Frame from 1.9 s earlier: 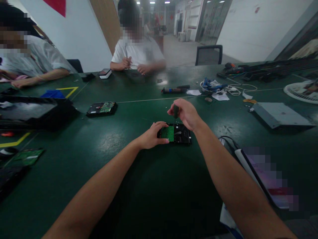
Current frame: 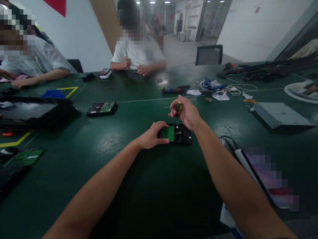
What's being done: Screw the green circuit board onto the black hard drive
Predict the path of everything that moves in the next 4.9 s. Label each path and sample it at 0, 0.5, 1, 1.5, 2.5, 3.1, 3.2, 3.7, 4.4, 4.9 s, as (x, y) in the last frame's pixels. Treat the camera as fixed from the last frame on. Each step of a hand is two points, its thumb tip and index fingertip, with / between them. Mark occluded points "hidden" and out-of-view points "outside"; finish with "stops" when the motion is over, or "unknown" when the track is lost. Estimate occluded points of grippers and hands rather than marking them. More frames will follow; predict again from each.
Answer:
right hand: (179, 94)/(173, 106) (176, 98)/(173, 104) (176, 97)/(173, 105) (174, 101)/(175, 104) (177, 98)/(172, 106) (174, 102)/(172, 108) (173, 103)/(174, 108) (178, 98)/(170, 106) (174, 101)/(172, 106) (174, 101)/(170, 107)

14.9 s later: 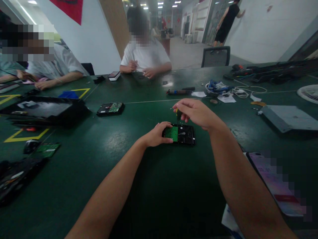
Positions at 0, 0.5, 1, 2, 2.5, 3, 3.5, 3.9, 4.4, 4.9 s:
right hand: (176, 106)/(173, 110) (176, 105)/(173, 109) (176, 103)/(176, 108) (175, 105)/(174, 109) (178, 102)/(174, 106) (178, 102)/(177, 107) (179, 104)/(180, 107) (176, 105)/(174, 108) (178, 101)/(174, 105) (177, 103)/(177, 108)

